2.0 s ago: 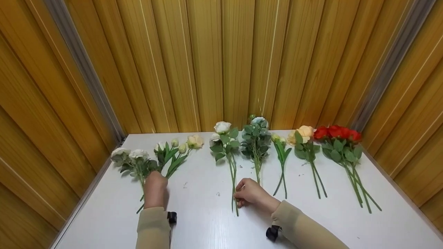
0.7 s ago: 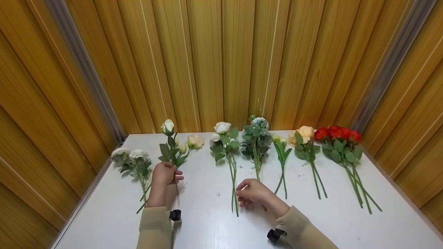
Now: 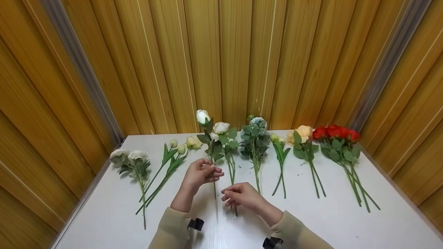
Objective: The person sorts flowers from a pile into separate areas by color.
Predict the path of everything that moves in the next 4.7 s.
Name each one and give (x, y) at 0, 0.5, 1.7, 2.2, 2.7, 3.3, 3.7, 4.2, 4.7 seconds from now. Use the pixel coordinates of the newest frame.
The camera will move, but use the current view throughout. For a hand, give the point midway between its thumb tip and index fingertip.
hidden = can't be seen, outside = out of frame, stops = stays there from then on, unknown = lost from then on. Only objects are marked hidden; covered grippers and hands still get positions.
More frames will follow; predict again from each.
white rosebud stem: (210, 151) (222, 157) (226, 161) (226, 161) (226, 161) (226, 161) (226, 161) (226, 161) hidden
white double-bloom peony stem: (140, 176) (140, 176) (140, 176) (139, 175) (138, 174) (137, 169) (146, 157) (178, 142) (212, 152)
left hand: (218, 167) (228, 172) (143, 180) (147, 190) (146, 192) (147, 186) (155, 172) (189, 162) (221, 169)
right hand: (227, 196) (230, 194) (240, 198) (240, 200) (240, 198) (240, 195) (240, 191) (232, 190) (223, 198)

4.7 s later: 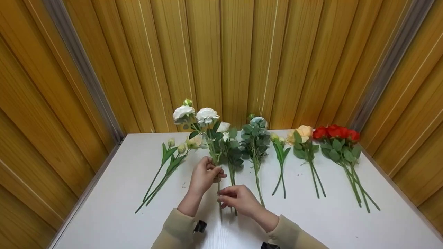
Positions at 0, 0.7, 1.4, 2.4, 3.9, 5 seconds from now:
white double-bloom peony stem: (212, 151) (224, 151) (230, 156) (227, 162) stops
cream tulip: (160, 169) (160, 169) (160, 169) (161, 171) (156, 163) (207, 148)
left hand: (221, 168) (224, 168) (172, 165) (156, 189) (160, 180) (217, 167)
right hand: (222, 198) (229, 198) (237, 196) (242, 194) (241, 193) (228, 190)

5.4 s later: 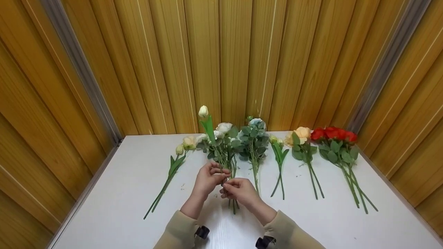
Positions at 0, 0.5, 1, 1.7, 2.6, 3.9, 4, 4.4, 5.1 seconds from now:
cream tulip: (216, 151) (223, 154) (235, 150) (279, 157) (280, 163) stops
peach rose: (171, 174) (171, 174) (171, 174) (171, 174) (172, 173) (177, 151) (179, 148) (195, 144) (213, 150)
left hand: (227, 173) (232, 175) (211, 170) (172, 185) (168, 187) (180, 170) (183, 168) (198, 166) (222, 170)
right hand: (226, 188) (231, 188) (243, 180) (284, 175) (287, 184) (288, 175) (286, 173) (267, 173) (229, 187)

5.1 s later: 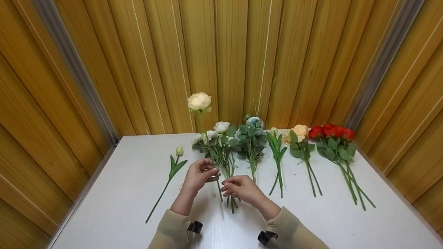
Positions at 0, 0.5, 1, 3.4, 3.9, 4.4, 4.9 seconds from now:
peach rose: (210, 149) (219, 154) (232, 147) hidden (307, 157) stops
cream tulip: (168, 182) (168, 182) (168, 182) (167, 180) (166, 180) (168, 173) (175, 161)
left hand: (219, 169) (226, 172) (206, 170) (167, 190) (169, 191) (171, 181) (181, 168)
right hand: (227, 186) (225, 190) (240, 179) unknown

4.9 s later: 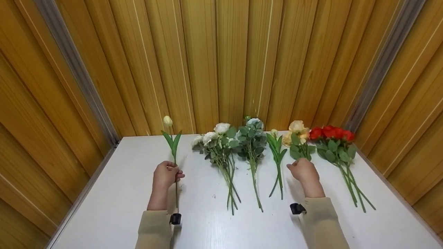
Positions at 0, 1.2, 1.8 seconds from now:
cream tulip: (175, 163) (244, 152) (278, 157)
left hand: (181, 170) (251, 162) (280, 168)
right hand: (294, 170) (249, 183) (279, 178)

